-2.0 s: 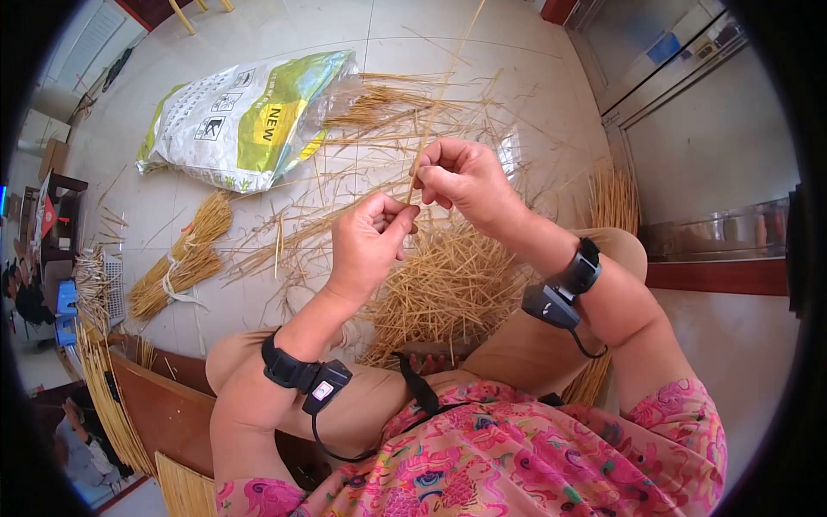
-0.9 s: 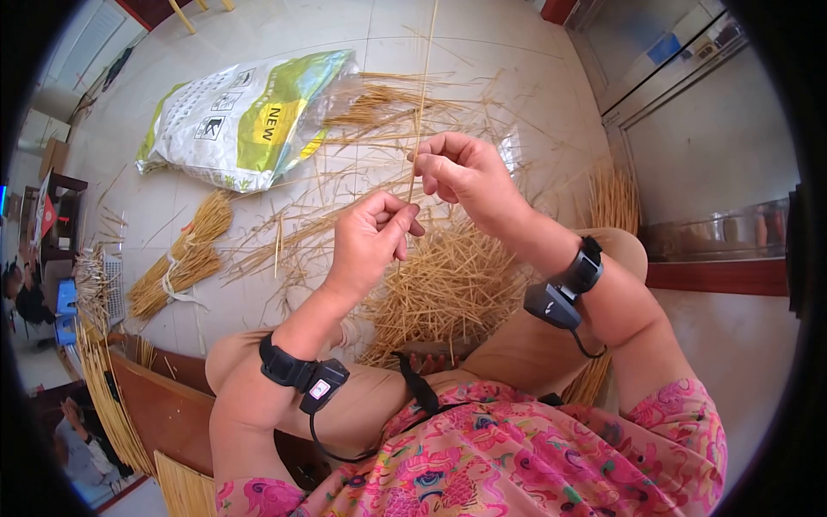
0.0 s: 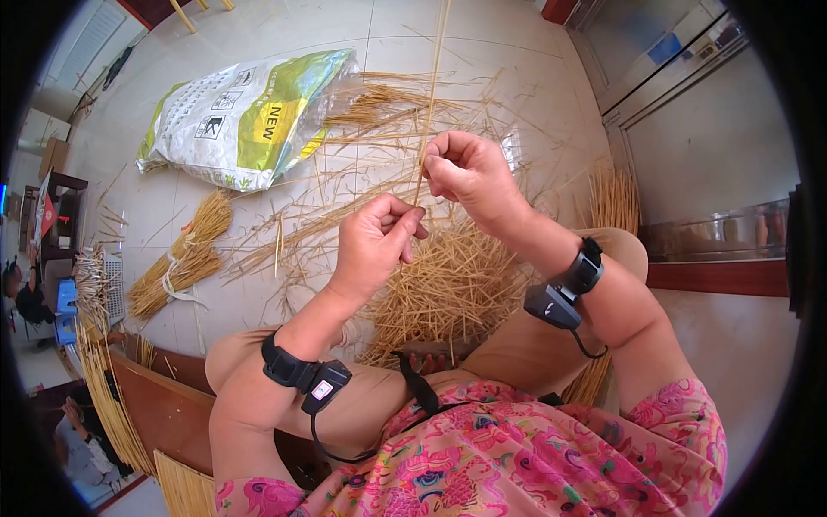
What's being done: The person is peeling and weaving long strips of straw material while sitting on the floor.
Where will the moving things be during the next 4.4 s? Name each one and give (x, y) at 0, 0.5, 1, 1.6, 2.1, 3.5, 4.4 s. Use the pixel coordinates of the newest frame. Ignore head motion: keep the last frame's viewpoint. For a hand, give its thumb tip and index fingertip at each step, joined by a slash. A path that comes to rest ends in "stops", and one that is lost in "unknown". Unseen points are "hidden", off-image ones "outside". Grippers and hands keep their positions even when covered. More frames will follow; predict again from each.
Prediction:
long thin straw stalk: (425, 140) (386, 138) (418, 138) (374, 138) (409, 138) (399, 141) (337, 138)
left hand: (417, 212)/(416, 222) (390, 189)/(396, 198) (412, 207)/(420, 210) (389, 191)/(401, 193) (410, 201)/(423, 207) (411, 202)/(415, 201) (376, 180)/(383, 175)
right hand: (428, 163)/(427, 165) (405, 230)/(415, 232) (419, 172)/(420, 173) (427, 173)/(429, 178) (414, 180)/(414, 184) (417, 191)/(419, 192) (400, 194)/(399, 198)

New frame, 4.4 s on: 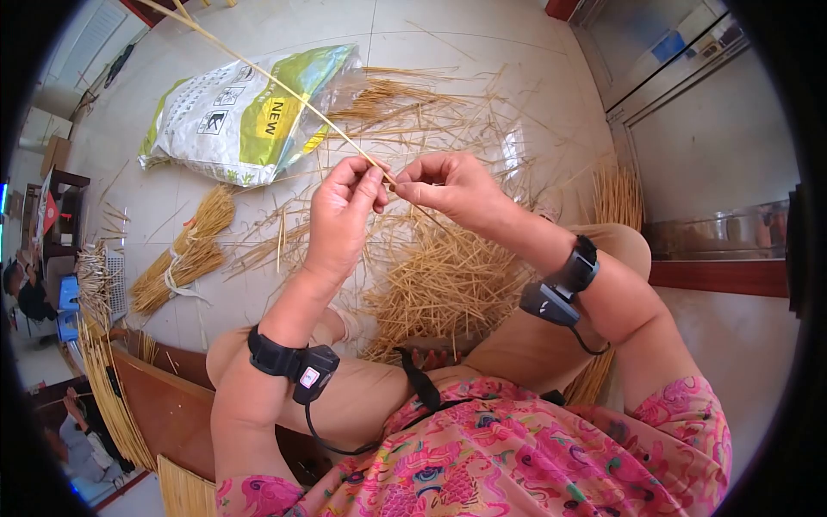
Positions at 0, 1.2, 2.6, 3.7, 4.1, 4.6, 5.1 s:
long thin straw stalk: (339, 132) (350, 132) (433, 96) (445, 91) (440, 95) (434, 96) (437, 102)
left hand: (378, 174)/(384, 169) (381, 177)/(387, 181) (415, 168)/(417, 170) (429, 151)/(430, 156) (425, 151)/(428, 154) (426, 155)/(427, 157) (423, 158)/(426, 160)
right hand: (402, 189)/(401, 192) (422, 174)/(426, 162) (429, 135)/(424, 140) (436, 139)/(437, 138) (434, 138)/(435, 138) (432, 141)/(433, 141) (441, 132)/(440, 130)

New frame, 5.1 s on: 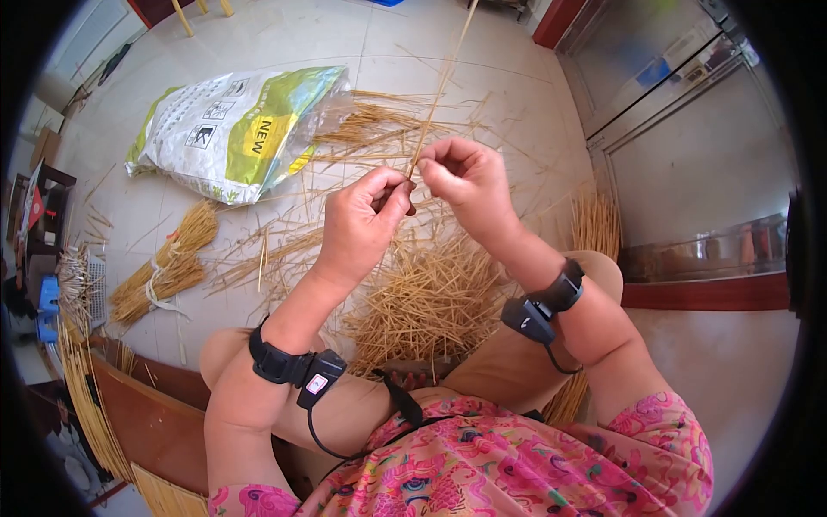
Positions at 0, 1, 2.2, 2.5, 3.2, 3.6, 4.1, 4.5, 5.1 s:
long thin straw stalk: (423, 136) (449, 136) (455, 137) (448, 134) (451, 133) (446, 131) (438, 132) (385, 131) (441, 134)
left hand: (406, 190)/(409, 192) (418, 207)/(421, 209) (419, 215)/(427, 216) (417, 214)/(425, 220) (415, 213)/(422, 216) (412, 211)/(419, 215) (413, 206)/(419, 213) (387, 189)/(398, 197) (421, 216)/(428, 227)
right hand: (424, 165)/(423, 163) (469, 113)/(478, 110) (467, 120)/(463, 124) (463, 119)/(457, 122) (462, 124)/(454, 126) (458, 124)/(453, 129) (448, 139)/(446, 144) (430, 229)/(439, 222) (448, 128)/(441, 134)

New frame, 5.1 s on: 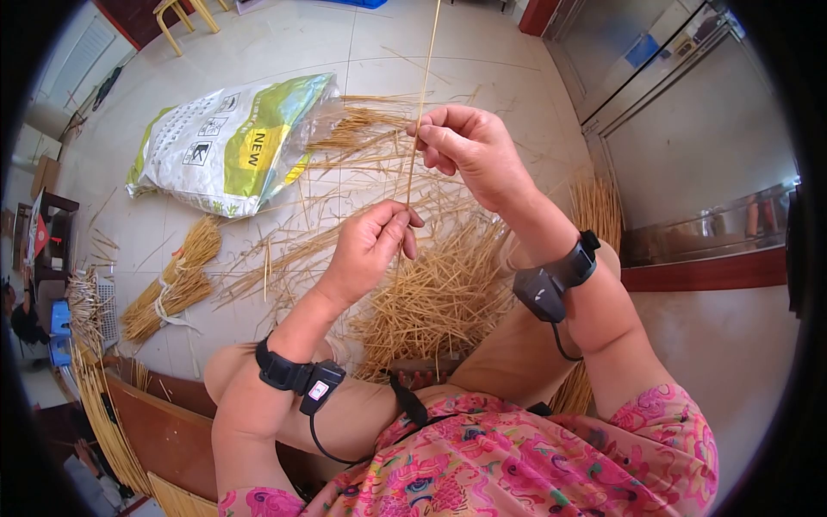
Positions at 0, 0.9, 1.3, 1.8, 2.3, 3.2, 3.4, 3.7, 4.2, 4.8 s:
long thin straw stalk: (417, 133) (424, 135) (396, 141) (397, 156) (396, 159) (396, 158) (398, 157) (395, 157) (387, 158) (387, 157)
left hand: (407, 216)/(416, 227) (402, 215)/(408, 223) (390, 203)/(398, 208) (389, 205)/(399, 213) stops
right hand: (422, 128)/(417, 133) (430, 128)/(429, 130) (395, 185)/(397, 187) (396, 197)/(395, 196) stops

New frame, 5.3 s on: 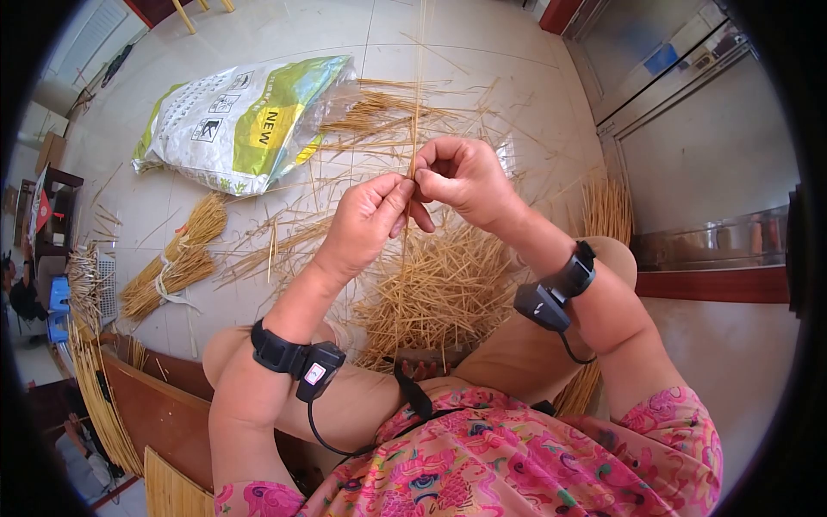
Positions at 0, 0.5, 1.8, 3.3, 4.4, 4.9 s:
long thin straw stalk: (415, 134) (418, 133) (408, 133) (413, 134) (341, 118) (432, 100)
left hand: (410, 183)/(423, 201) (410, 181)/(419, 197) (407, 182)/(419, 198) (410, 187)/(421, 205) (346, 136)/(366, 140) (418, 176)/(431, 188)
right hand: (416, 178)/(417, 181) (415, 171)/(416, 174) (414, 172)/(414, 173) (416, 179)/(415, 181) (378, 270)/(383, 270) (448, 70)/(426, 75)

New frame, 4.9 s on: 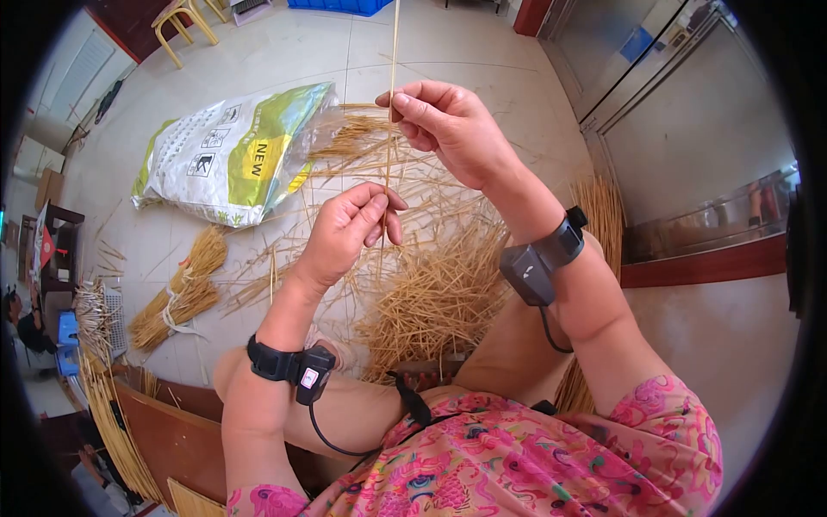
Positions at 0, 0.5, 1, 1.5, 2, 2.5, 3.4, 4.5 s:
long thin straw stalk: (390, 127) (381, 129) (381, 134) (357, 140) (345, 139) (276, 141) (257, 152) (337, 167)
left hand: (385, 198)/(400, 207) (381, 154)/(381, 161) (379, 158)/(381, 165) (352, 148)/(362, 149) (337, 146)/(348, 146) (250, 135)/(264, 133) (244, 145)/(258, 137) (328, 165)/(324, 167)
right hand: (399, 98)/(382, 105) (388, 106)/(376, 111) (387, 114)/(380, 121) (378, 129)/(384, 134) (374, 139)/(378, 142) (382, 140)/(383, 144) (349, 191)/(353, 186) (348, 166)/(352, 167)

